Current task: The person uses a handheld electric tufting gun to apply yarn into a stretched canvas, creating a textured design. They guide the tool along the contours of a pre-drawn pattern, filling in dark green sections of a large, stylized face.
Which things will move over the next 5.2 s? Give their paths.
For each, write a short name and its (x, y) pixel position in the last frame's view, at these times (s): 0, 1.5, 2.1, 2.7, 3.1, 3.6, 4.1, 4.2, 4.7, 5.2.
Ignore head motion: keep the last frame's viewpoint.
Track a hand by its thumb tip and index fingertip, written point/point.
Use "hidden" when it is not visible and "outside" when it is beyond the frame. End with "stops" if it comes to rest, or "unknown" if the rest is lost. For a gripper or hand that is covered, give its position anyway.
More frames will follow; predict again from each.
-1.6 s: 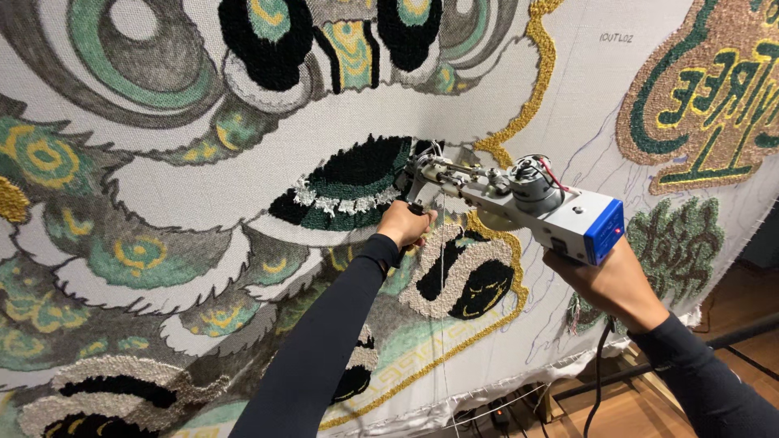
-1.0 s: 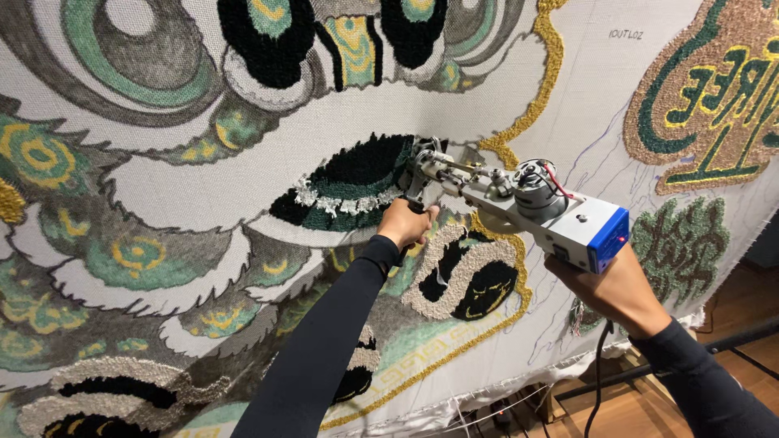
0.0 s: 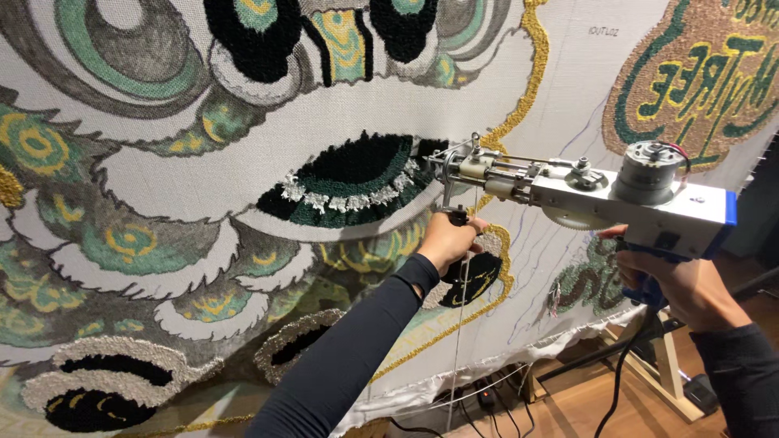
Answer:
silver and blue electric tufting gun: (602, 207) (518, 194) (522, 200) (517, 200) (515, 198) (517, 198) (522, 207) (538, 209) (603, 226) (600, 233)
left hand: (479, 223)/(484, 226) (417, 212)/(406, 215) (401, 209)/(380, 198) (399, 207)/(380, 201) (398, 207)/(378, 201) (398, 207)/(379, 202) (406, 219)/(389, 214) (422, 223)/(409, 221) (480, 226)/(487, 233) (483, 227)/(482, 233)
right hand: (619, 258)/(606, 239) (552, 239)/(557, 213) (556, 247)/(560, 222) (553, 247)/(551, 208) (552, 246)/(553, 216) (553, 249)/(552, 218) (559, 259)/(559, 219) (568, 260)/(572, 224) (620, 288)/(608, 256) (622, 294)/(600, 286)

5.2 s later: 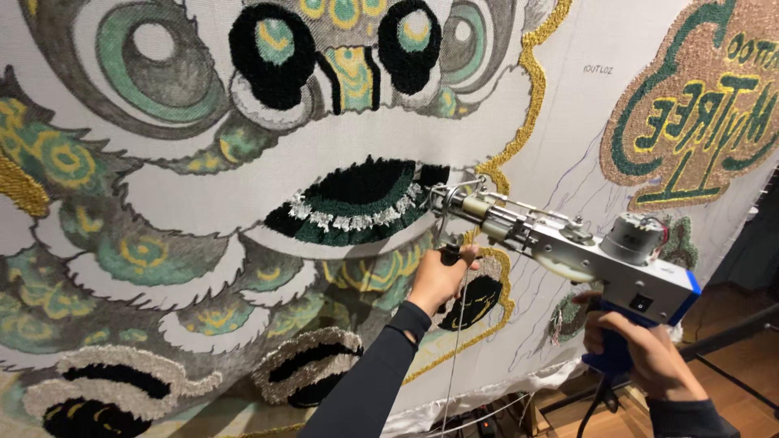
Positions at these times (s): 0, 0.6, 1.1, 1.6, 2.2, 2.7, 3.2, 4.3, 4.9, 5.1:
silver and blue electric tufting gun: (584, 258) (564, 232) (607, 244) (619, 248) (621, 241) (593, 250) (580, 251) (550, 239) (508, 243) (506, 243)
left hand: (476, 247)/(476, 253) (454, 234)/(455, 244) (486, 240)/(480, 259) (490, 253)/(482, 276) (497, 241)/(493, 262) (482, 233)/(472, 258) (473, 236)/(465, 259) (452, 223)/(442, 237) (422, 210)/(393, 225) (422, 210)/(394, 225)
right hand: (604, 316)/(585, 308) (592, 269)/(565, 276) (679, 286)/(616, 304) (664, 295)/(630, 310) (658, 284)/(620, 296) (611, 298)/(589, 305) (595, 295)/(575, 302) (552, 263)/(558, 275) (500, 291)/(499, 296) (498, 291)/(497, 295)

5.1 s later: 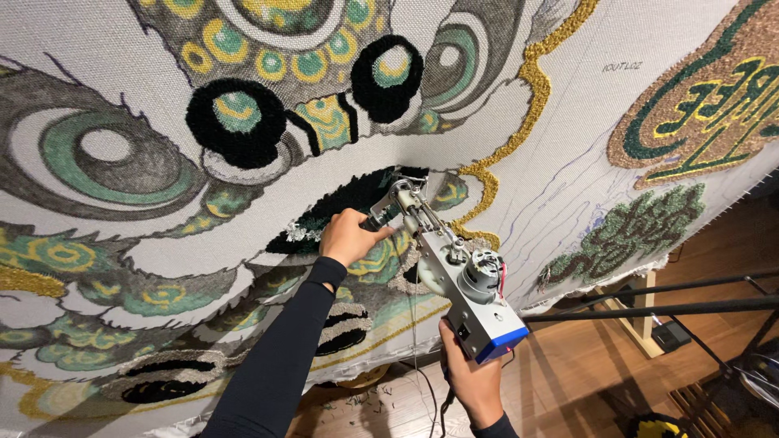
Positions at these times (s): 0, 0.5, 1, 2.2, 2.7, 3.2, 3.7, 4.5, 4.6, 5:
silver and blue electric tufting gun: (463, 277) (463, 276) (456, 277) (460, 272) (461, 271) (504, 282) (544, 304) (523, 304) stops
left hand: (393, 232)/(367, 245) (393, 227)/(361, 241) (391, 223)/(371, 232) (393, 218)/(364, 228) (396, 221)/(375, 230) (432, 246)/(432, 230) (453, 260)/(450, 265) (432, 272)/(437, 280) (431, 271)/(437, 279) (436, 267)/(440, 271)
right hand: (444, 330)/(445, 329) (445, 327)/(446, 323) (442, 327)/(447, 319) (447, 331)/(455, 318) (447, 329)/(455, 317) (499, 343)/(501, 353) (543, 364)/(531, 356) (519, 357)/(519, 367) (519, 356)/(518, 365) (517, 354)/(516, 360)

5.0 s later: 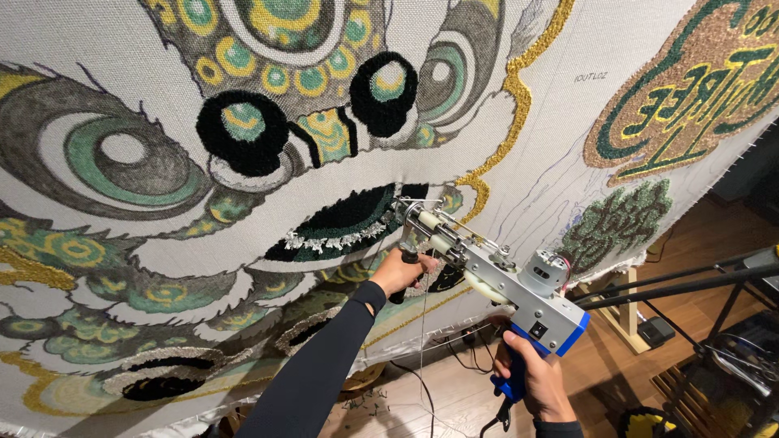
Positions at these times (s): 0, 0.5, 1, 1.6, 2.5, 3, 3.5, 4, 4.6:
silver and blue electric tufting gun: (511, 290) (508, 285) (507, 285) (492, 275) (455, 259) stops
left hand: (430, 261)/(435, 265) (430, 258)/(433, 263) (425, 259)/(432, 264) (414, 253)/(415, 255) (360, 224)/(353, 207) (358, 220)/(354, 204) (358, 216)/(354, 201) (360, 216)/(354, 201) (366, 227)/(361, 211)
right hand: (509, 335)/(508, 342) (506, 332)/(505, 340) (505, 332)/(505, 340) (488, 324)/(480, 313) (446, 312)/(448, 314) (445, 310)/(447, 315) (445, 309)/(449, 312) (447, 311)/(451, 312) (451, 315)/(455, 322)

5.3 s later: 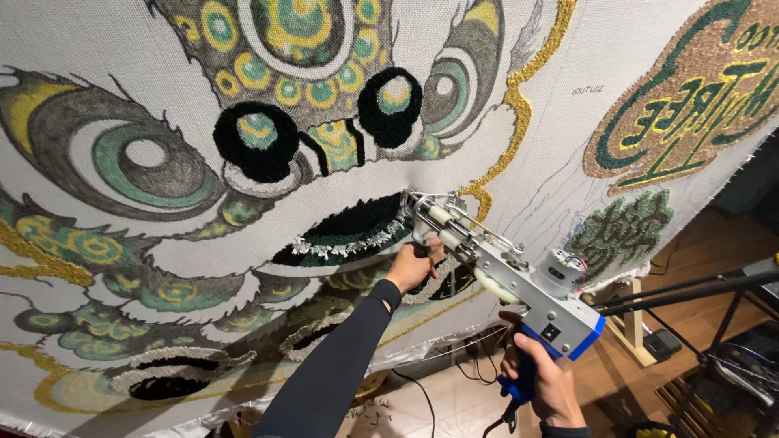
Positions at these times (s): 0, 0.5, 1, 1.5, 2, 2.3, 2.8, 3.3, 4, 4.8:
silver and blue electric tufting gun: (519, 286) (540, 297) (527, 295) (516, 289) (507, 279) (495, 274) (494, 279) (521, 286) (517, 280) (478, 263)
left hand: (444, 252)/(442, 246) (460, 261)/(453, 259) (453, 268)/(452, 267) (444, 270)/(443, 271) (440, 261)/(438, 261) (434, 255)/(432, 258) (422, 254)/(424, 255) (432, 260)/(422, 276) (429, 258)/(419, 275) (396, 249)/(385, 250)
right hand: (519, 337)/(515, 342) (539, 347)/(533, 360) (526, 346)/(524, 348) (516, 338)/(514, 339) (504, 326)/(503, 336) (493, 327)/(491, 323) (500, 336)/(502, 328) (529, 334)/(523, 333) (522, 330)/(511, 322) (482, 313)/(485, 311)

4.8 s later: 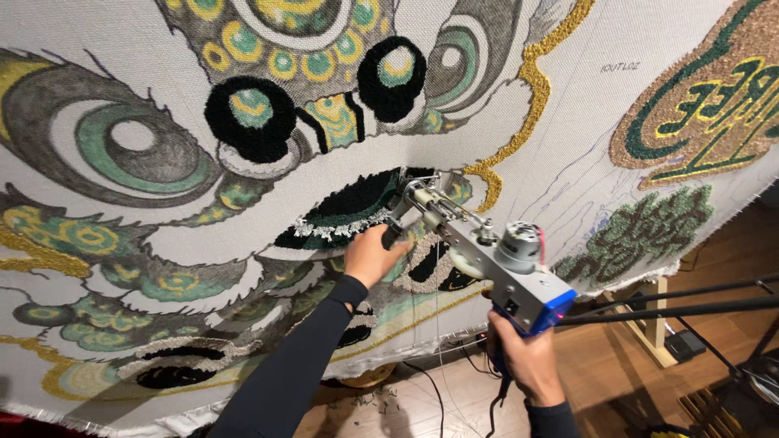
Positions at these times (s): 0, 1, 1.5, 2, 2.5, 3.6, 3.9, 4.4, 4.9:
silver and blue electric tufting gun: (492, 262) (473, 256) (475, 253) (476, 255) (502, 270) (542, 294) (534, 290) (535, 292) (525, 283)
left hand: (405, 243)/(394, 243) (362, 220)/(360, 207) (362, 214)/(358, 202) (362, 218)/(356, 201) (419, 242)/(404, 232) (457, 266)/(457, 268) (454, 267)/(453, 271) (451, 266)/(449, 271) (446, 263)/(446, 264)
right hand: (494, 317)/(497, 314) (464, 314)/(468, 314) (465, 311)/(469, 312) (464, 314)/(469, 313) (497, 327)/(497, 329) (538, 353)/(529, 346) (532, 348)/(524, 344) (532, 345)/(525, 343) (522, 339)/(519, 340)

